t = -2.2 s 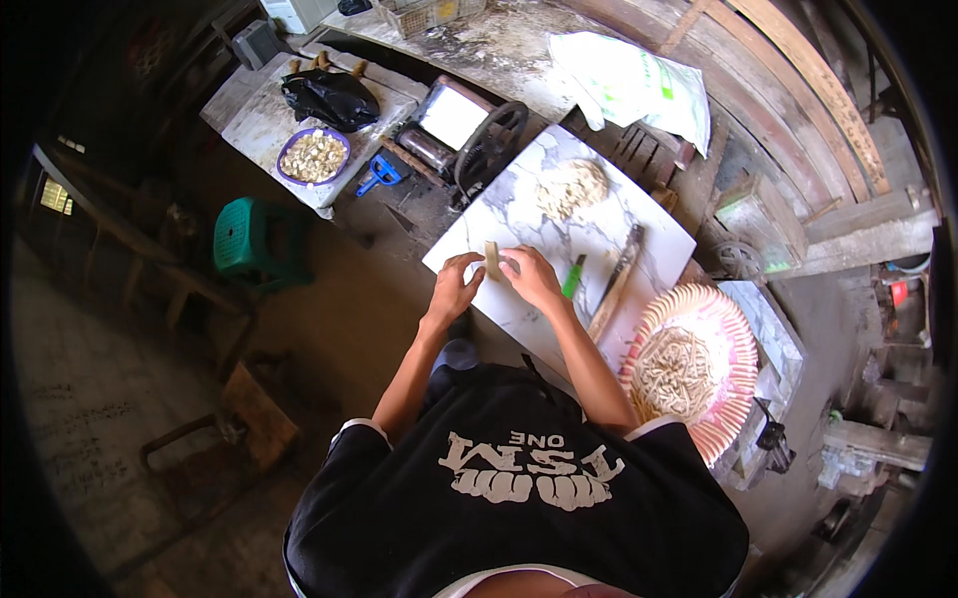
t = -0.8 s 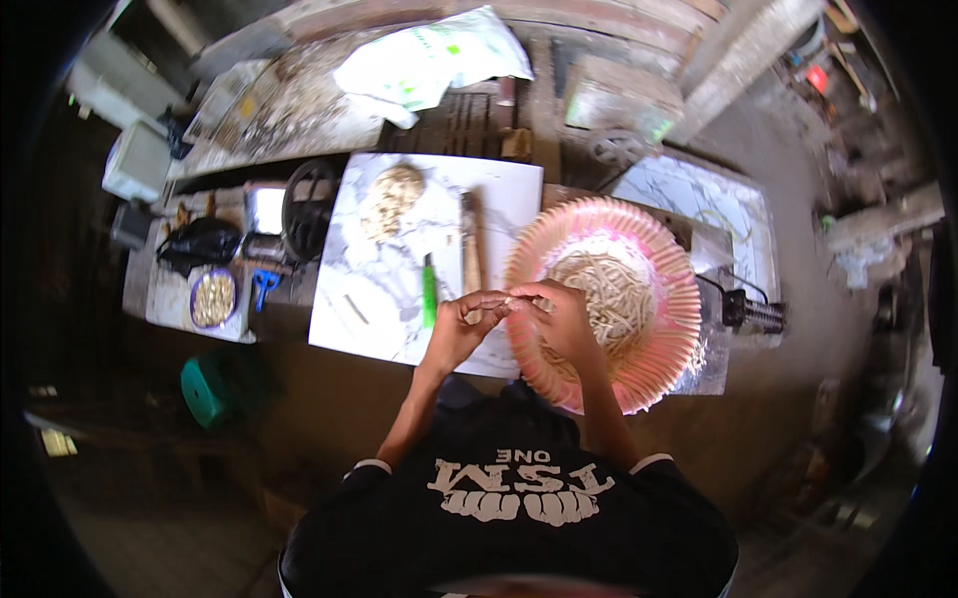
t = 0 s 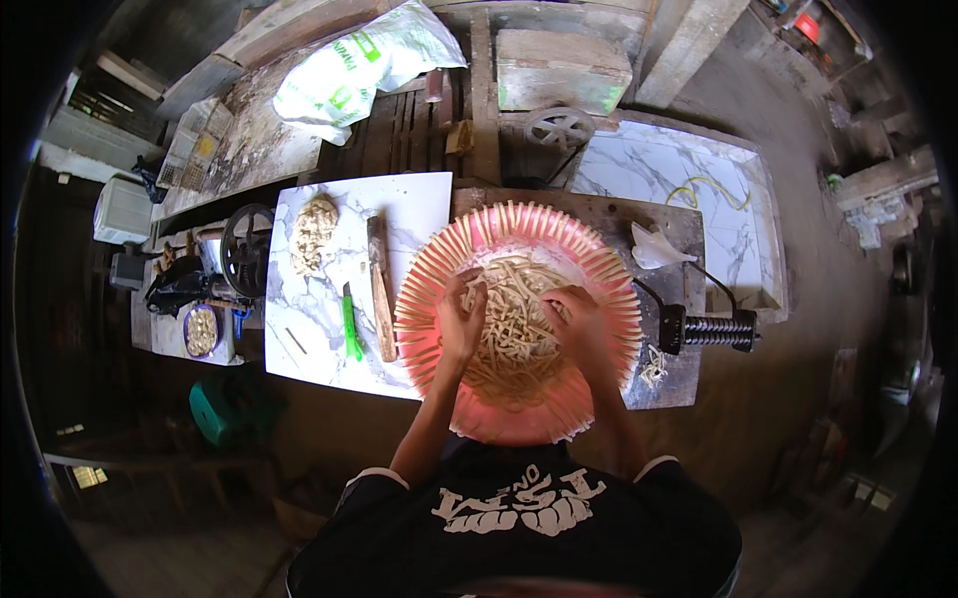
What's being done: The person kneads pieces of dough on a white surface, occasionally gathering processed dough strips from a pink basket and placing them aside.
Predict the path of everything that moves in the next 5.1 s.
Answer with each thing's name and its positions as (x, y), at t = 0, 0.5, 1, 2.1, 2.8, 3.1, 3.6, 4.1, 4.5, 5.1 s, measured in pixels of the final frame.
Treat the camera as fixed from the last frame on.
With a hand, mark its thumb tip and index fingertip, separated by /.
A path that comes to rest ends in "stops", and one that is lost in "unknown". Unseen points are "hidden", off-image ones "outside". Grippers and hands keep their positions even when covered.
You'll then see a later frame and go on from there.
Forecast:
thin dough strip: (296, 341) (296, 341) (296, 341) (335, 324) (495, 292) hidden hidden hidden hidden hidden
left hand: (482, 287)/(477, 273) (464, 304)/(463, 291) (382, 310)/(378, 300) (425, 309)/(421, 286) (493, 290)/(489, 281) (495, 293)/(492, 282) (514, 302)/(514, 290) (485, 300)/(486, 299) (470, 295)/(472, 296) (398, 319)/(399, 312)
right hand: (546, 311)/(548, 302) (553, 286)/(553, 269) (416, 302)/(413, 289) (434, 298)/(432, 288) (559, 324)/(564, 316) (544, 291)/(548, 282) (514, 325)/(519, 310) (547, 284)/(554, 274) (503, 305)/(509, 298) (446, 304)/(449, 289)

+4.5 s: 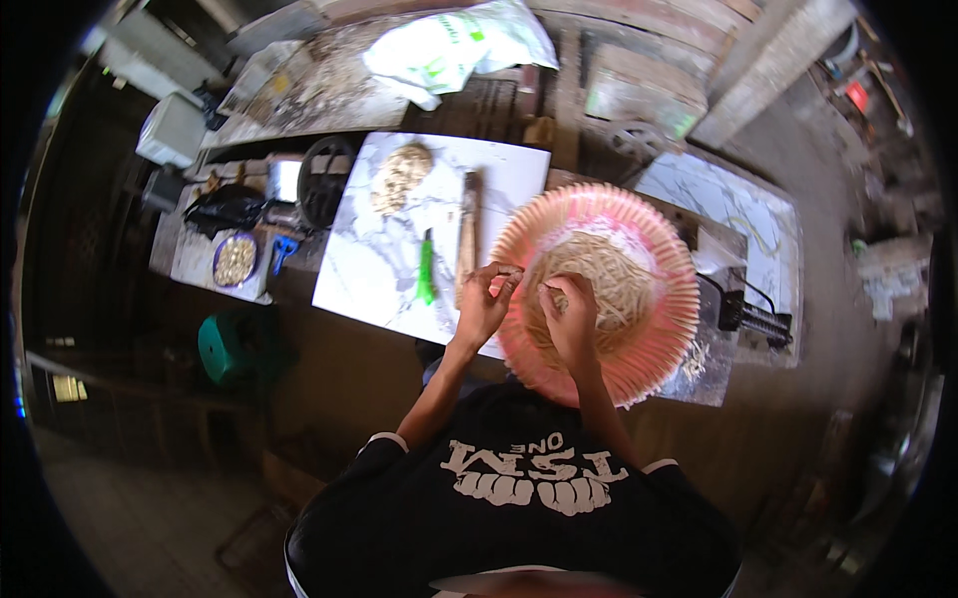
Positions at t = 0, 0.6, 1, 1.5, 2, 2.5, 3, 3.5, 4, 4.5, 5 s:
handful-sized lump of dough: hidden hidden hidden (474, 218) (457, 239) (485, 245) (518, 287) (503, 268) (441, 235) (421, 240) (439, 275)
left hand: (514, 281)/(515, 283) (432, 294)/(433, 289) (451, 275)/(452, 266) (463, 223)/(457, 209) (441, 235)/(445, 227) (463, 233)/(466, 232) (482, 237)/(482, 239) (474, 231)/(481, 222) (424, 213)/(454, 217) (429, 224)/(441, 227) (419, 249)/(434, 225)
right hand: (543, 296)/(550, 290) (483, 288)/(490, 274) (488, 280)/(502, 260) (468, 234)/(489, 217) (446, 237)/(463, 240) (475, 236)/(485, 247) (511, 273)/(519, 283) (519, 265)/(520, 254) (438, 261)/(444, 230) (434, 239)/(460, 207) (446, 249)/(443, 273)

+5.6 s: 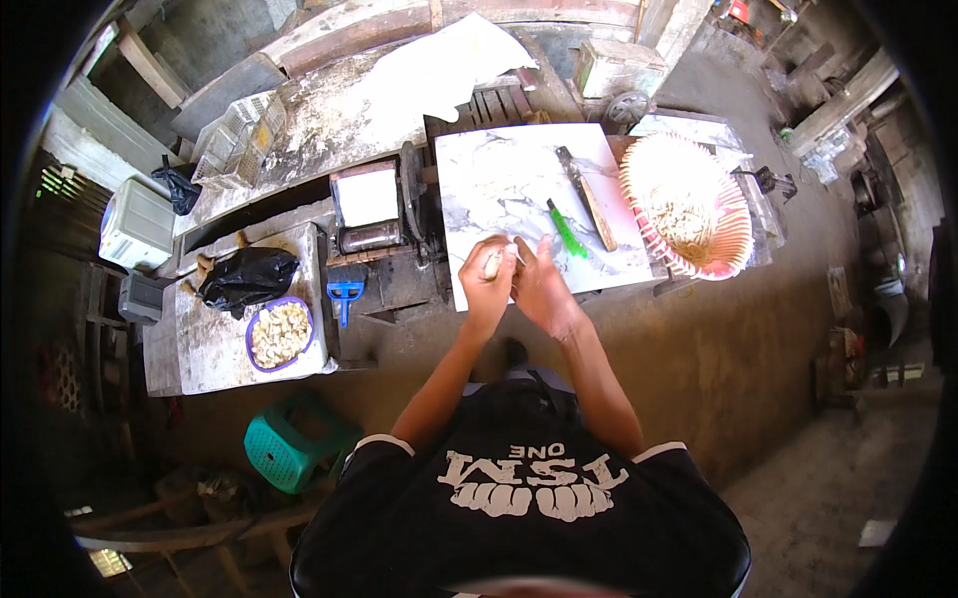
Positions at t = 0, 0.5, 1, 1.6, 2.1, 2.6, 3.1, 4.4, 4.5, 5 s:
handful-sized lump of dough: (495, 266) (497, 254) (511, 238) (490, 251) (511, 249) (512, 237) (476, 262) (486, 283) (472, 283) (490, 284)
left hand: (512, 254)/(511, 251) (454, 237)/(480, 230) (524, 242)/(506, 217) (480, 222)/(492, 240) (478, 221)/(510, 224) (509, 228)/(505, 218) (475, 236)/(477, 264) (485, 256)/(502, 269) (462, 248)/(490, 278) (454, 258)/(483, 249)
right hand: (546, 242)/(504, 245) (488, 256)/(496, 224) (528, 203)/(509, 220) (529, 234)/(516, 210) (505, 285)/(507, 234) (521, 240)/(514, 233) (497, 266)/(502, 264) (523, 245)/(520, 224) (515, 270)/(519, 240) (500, 308)/(494, 266)

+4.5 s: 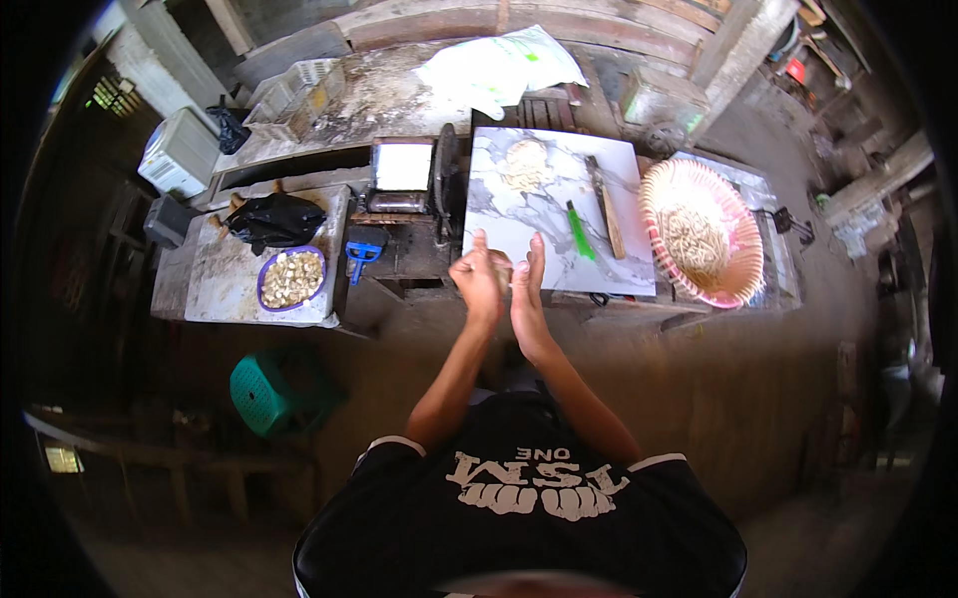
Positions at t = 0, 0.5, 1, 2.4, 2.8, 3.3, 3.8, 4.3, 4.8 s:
handful-sized lump of dough: (484, 274) (501, 278) (527, 241) (525, 252) (507, 260) (522, 241) (521, 250) (524, 248) (516, 248)
left hand: (481, 239)/(502, 273) (471, 245)/(502, 245) (507, 235)/(501, 218) (474, 238)/(486, 228) (485, 236)/(509, 251) (497, 241)/(506, 240) (505, 239)/(517, 251) (506, 232)/(520, 237) (508, 243)/(507, 242)
right hand: (527, 270)/(538, 243) (506, 303)/(508, 261) (536, 239)/(529, 238) (525, 231)/(523, 204) (515, 245)/(513, 217) (535, 238)/(528, 223) (528, 247)/(521, 231) (530, 252)/(529, 229) (528, 258)/(519, 233)

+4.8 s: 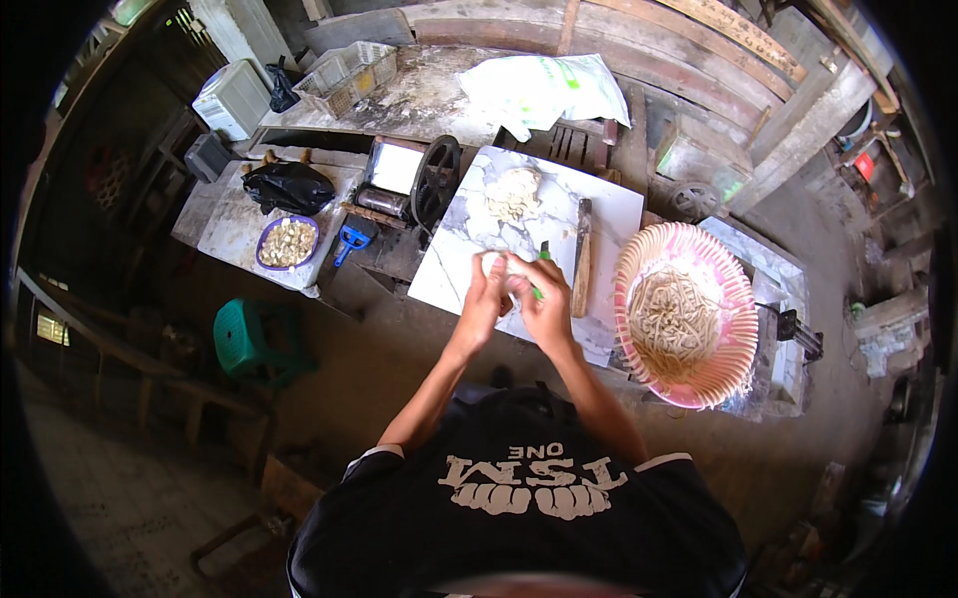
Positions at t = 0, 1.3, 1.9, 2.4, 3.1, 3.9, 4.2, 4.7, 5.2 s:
handful-sized lump of dough: (509, 272) (519, 273) (510, 271) (489, 287) (477, 277) (507, 287) (501, 273) (506, 288) (502, 282)
small dough scrap: hidden hidden hidden hidden (531, 270) (534, 270) (509, 260) hidden hidden
left hand: (500, 264)/(504, 263) (515, 256)/(509, 269) (512, 260)/(509, 269) (487, 284)/(488, 290) (480, 276)/(485, 276) (504, 282)/(514, 286) (496, 256)/(509, 269) (499, 270)/(505, 287) (503, 284)/(496, 275)
right hand: (518, 285)/(514, 258) (519, 266)/(518, 247) (530, 257)/(521, 261) (493, 299)/(496, 293) (532, 273)/(536, 267) (543, 287)/(544, 280) (514, 282)/(515, 267) (515, 292)/(519, 284) (512, 284)/(506, 274)

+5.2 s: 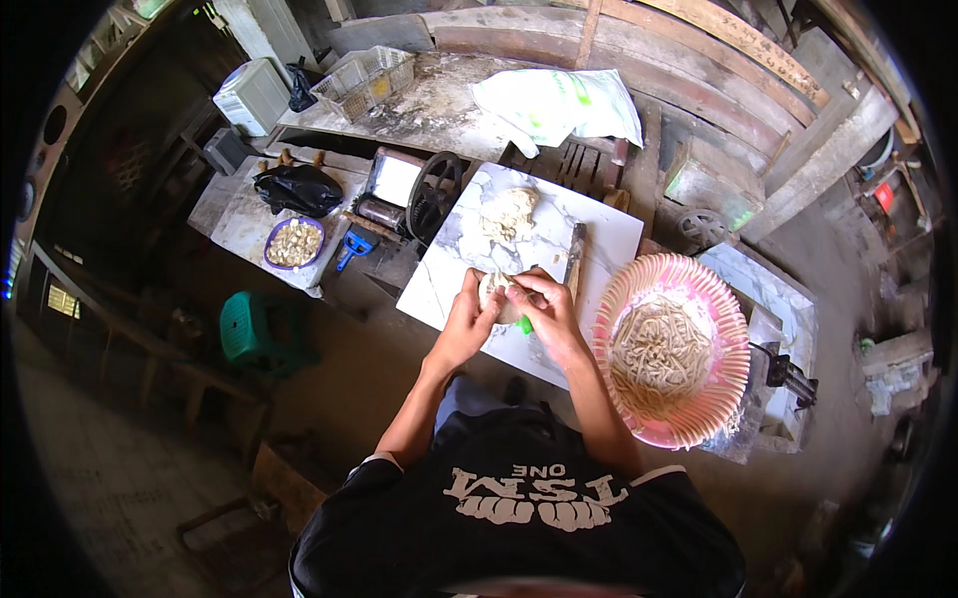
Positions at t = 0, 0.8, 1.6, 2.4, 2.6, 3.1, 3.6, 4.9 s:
handful-sized lump of dough: (500, 296) (467, 316) (441, 330) (449, 326) (452, 320) (464, 329) (487, 321) (513, 294)
left hand: (501, 298)/(495, 288) (458, 306)/(458, 306) (440, 329)/(445, 323) (450, 326)/(459, 335) (460, 334)/(467, 341) (455, 324)/(473, 341) (467, 307)/(495, 306) (510, 300)/(518, 292)
right hand: (510, 298)/(505, 288) (471, 308)/(470, 298) (451, 329)/(448, 329) (465, 319)/(468, 333) (474, 311)/(474, 327) (467, 317)/(467, 321) (509, 330)/(495, 314) (516, 289)/(518, 280)

